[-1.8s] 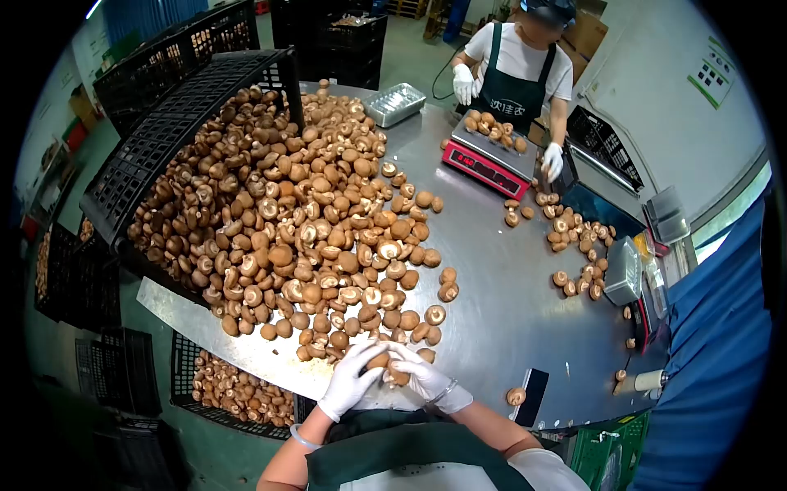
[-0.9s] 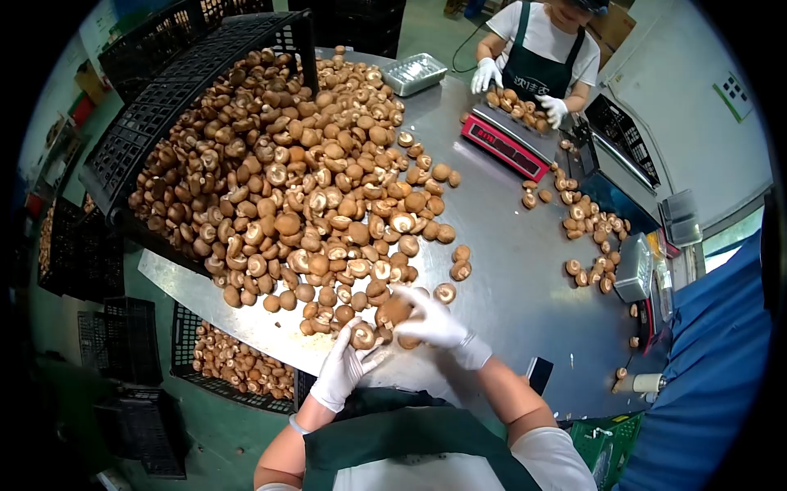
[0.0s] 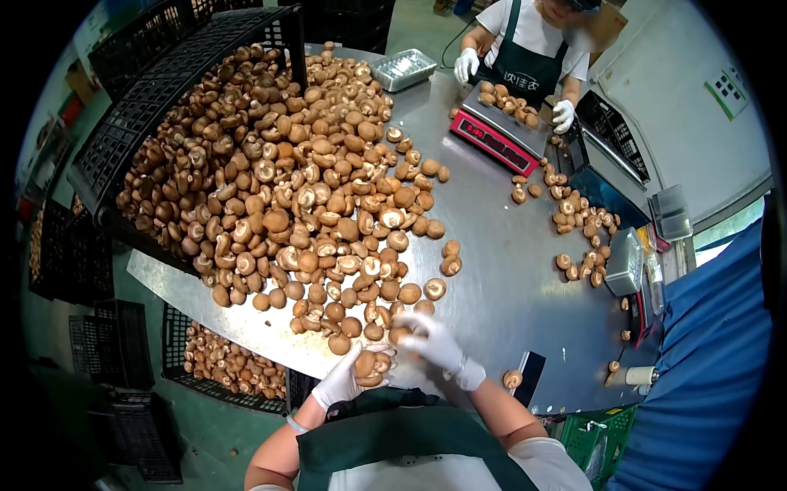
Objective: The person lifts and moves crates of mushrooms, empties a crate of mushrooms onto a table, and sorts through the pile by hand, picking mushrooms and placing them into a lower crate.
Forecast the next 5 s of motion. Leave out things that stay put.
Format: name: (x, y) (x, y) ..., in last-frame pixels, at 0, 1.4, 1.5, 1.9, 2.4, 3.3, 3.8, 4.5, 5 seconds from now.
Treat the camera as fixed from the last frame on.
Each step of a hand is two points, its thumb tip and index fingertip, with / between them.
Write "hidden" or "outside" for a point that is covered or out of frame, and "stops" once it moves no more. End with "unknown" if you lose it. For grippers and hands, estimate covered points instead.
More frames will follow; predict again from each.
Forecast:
handful of brown mushrooms: (370, 366) (389, 317) (401, 318) (426, 325) (548, 236) hidden hidden hidden hidden
left hand: (356, 342)/(385, 349) (382, 314)/(378, 290) (403, 322)/(395, 294) (430, 329)/(423, 292) (394, 309)/(409, 307) (314, 354)/(291, 334) (329, 337)/(307, 312) (326, 336)/(312, 312) (327, 336)/(316, 316)
right hand: (400, 345)/(396, 317) (406, 301)/(384, 299) (412, 299)/(389, 294) (436, 309)/(417, 297) (560, 254)/(540, 240) (342, 315)/(336, 285) (345, 329)/(337, 303) (347, 324)/(339, 299) (348, 323)/(339, 298)

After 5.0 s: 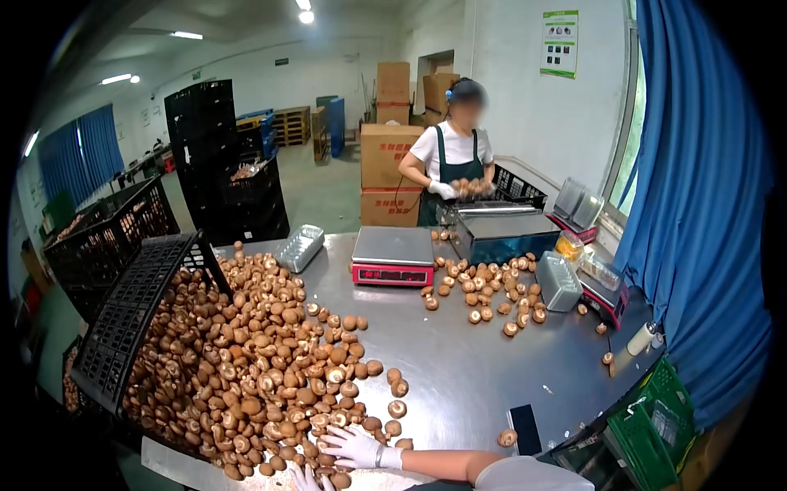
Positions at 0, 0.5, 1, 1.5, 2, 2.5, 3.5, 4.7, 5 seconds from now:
heap of brown mushrooms: hidden hidden hidden hidden hidden (331, 368) (327, 360) (334, 371) (330, 392)
left hand: (324, 475)/(308, 463) (326, 480)/(310, 468) (326, 479)/(309, 468) (326, 479)/(310, 468) (327, 479)/(311, 468) (327, 479)/(311, 468) (293, 369)/(278, 346) (323, 342)/(326, 332) (322, 363)/(321, 352)
right hand: (338, 462)/(322, 446) (339, 462)/(322, 447) (339, 462)/(323, 447) (339, 461)/(324, 447) (337, 461)/(323, 448) (337, 461)/(323, 447) (366, 361)/(371, 337) (328, 355)/(326, 342) (334, 375)/(331, 360)

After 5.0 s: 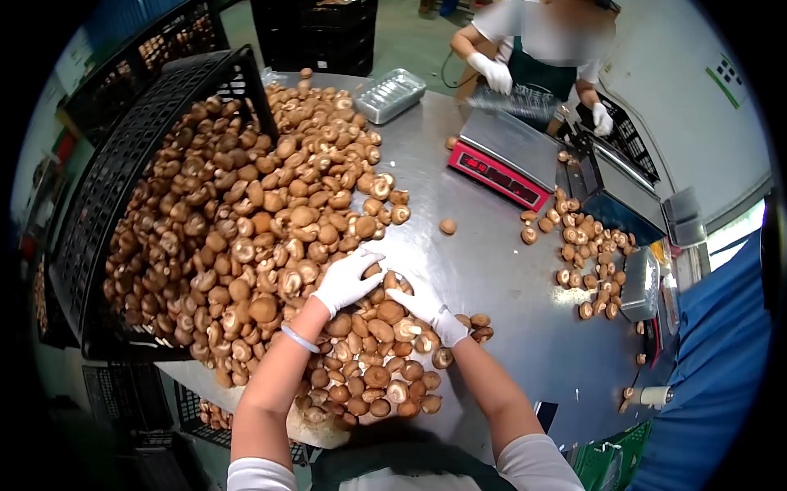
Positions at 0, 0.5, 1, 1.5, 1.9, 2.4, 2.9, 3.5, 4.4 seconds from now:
heap of brown mushrooms: (375, 317) (375, 358) hidden hidden hidden hidden hidden hidden hidden
handful of brown mushrooms: hidden hidden (350, 419) (298, 435) (311, 411) (335, 425) (337, 423) (385, 438) hidden
left hand: (380, 278)/(382, 259) (383, 390)/(376, 362) (365, 431)/(358, 413) (285, 425)/(298, 423) (341, 401)/(327, 380) (319, 423)/(335, 399) (319, 419)/(325, 395) (375, 429)/(364, 408) (387, 431)/(388, 418)
right hand: (388, 294)/(390, 269) (385, 363)/(386, 338) (391, 377)/(391, 353) (387, 394)/(379, 375) (328, 445)/(313, 402) (405, 404)/(389, 385) (399, 388)/(370, 387) (385, 393)/(356, 392) (432, 311)/(436, 294)

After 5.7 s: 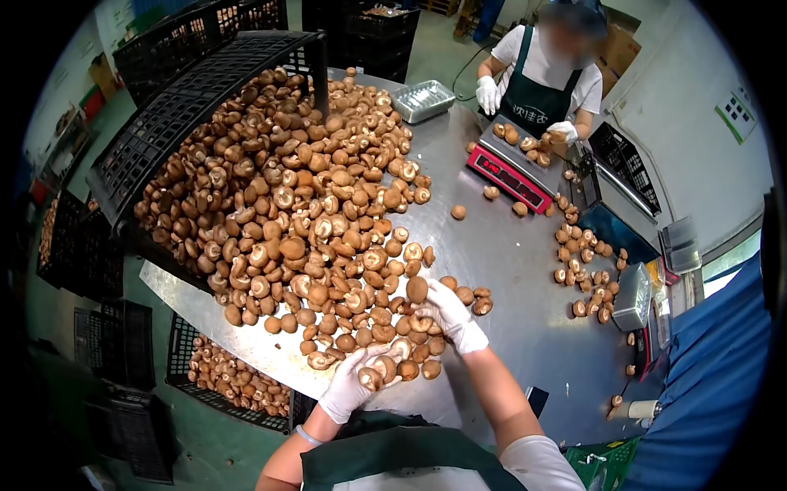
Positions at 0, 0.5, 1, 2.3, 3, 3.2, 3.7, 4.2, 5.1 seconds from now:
brown shiitake mushroom: (515, 412) (515, 412) (515, 412) (515, 412) (515, 412) (515, 412) (508, 396) hidden hidden
handful of brown mushrooms: (380, 369) (372, 381) (375, 403) (376, 364) (542, 266) hidden hidden hidden hidden
handful of brown mushrooms: hidden hidden hidden hidden hidden hidden hidden (396, 368) (382, 355)
left hand: (358, 348)/(388, 346) (349, 348)/(387, 356) (371, 375)/(393, 384) (358, 356)/(350, 332) (374, 349)/(380, 337) (352, 360)/(360, 351) (360, 367)/(369, 359) (382, 364)/(394, 350) (354, 346)/(373, 338)
right hand: (421, 290)/(412, 287) (374, 281)/(367, 249) (371, 273)/(370, 249) (385, 341)/(356, 341) (561, 278)/(542, 265) (565, 305)/(556, 300) (496, 405)/(507, 389) (462, 303)/(482, 277) (414, 319)/(384, 330)

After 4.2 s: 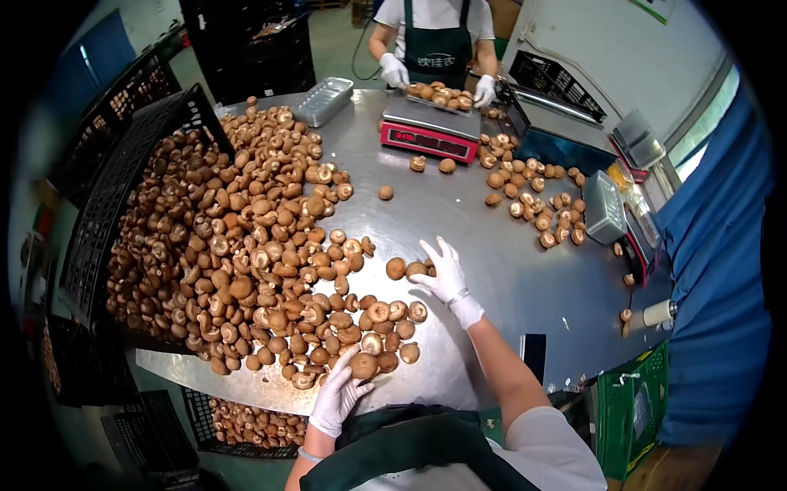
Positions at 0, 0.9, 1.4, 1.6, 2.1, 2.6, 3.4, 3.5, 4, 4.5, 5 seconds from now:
handful of brown mushrooms: (364, 366) (347, 358) (260, 425) hidden hidden hidden hidden hidden hidden hidden hidden
left hand: (346, 366)/(357, 349) (317, 358)/(336, 344) (245, 440)/(245, 429) (256, 450)/(254, 437) (309, 379)/(316, 362) (303, 375)/(313, 361) (343, 406)/(334, 387) (347, 406)/(339, 388) (360, 376)/(353, 358) (352, 387)/(346, 371) (340, 408)/(321, 388)
right hand: (412, 280)/(422, 247) (363, 313)/(341, 334) (259, 382)/(251, 384) (283, 407)/(276, 395) (310, 382)/(295, 359) (489, 237)/(469, 236) (362, 387)/(339, 366) (366, 386)/(346, 367) (365, 380)/(349, 364) (365, 378)/(349, 361) (372, 380)/(358, 353)

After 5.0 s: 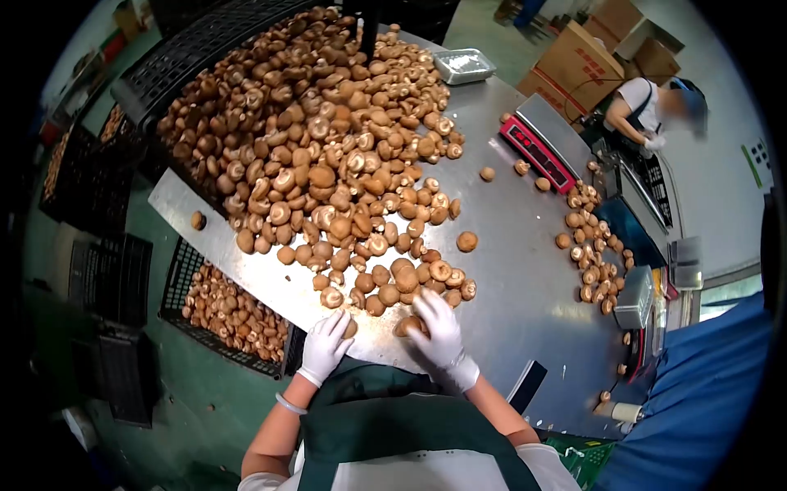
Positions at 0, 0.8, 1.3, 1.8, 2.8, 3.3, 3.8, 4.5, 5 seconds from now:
handful of brown mushrooms: (348, 328) (343, 318) (357, 319) (354, 318) (410, 297) hidden hidden hidden hidden
handful of brown mushrooms: hidden hidden hidden hidden hidden (411, 296) (394, 292) (378, 288) (383, 305)
left hand: (352, 342)/(347, 314) (342, 325)/(341, 311) (339, 313)/(358, 314) (337, 313)/(352, 310) (353, 307)/(355, 287) (392, 301)/(389, 290) (381, 288)/(395, 276) (374, 297)/(374, 270) (384, 325)/(378, 286)
right hand: (407, 329)/(413, 297) (391, 315)/(391, 295) (435, 271)/(427, 255) (410, 267)/(410, 263) (426, 282)/(405, 274) (550, 244)/(542, 241) (437, 291)/(439, 269) (432, 286)/(437, 266) (389, 301)/(382, 279)

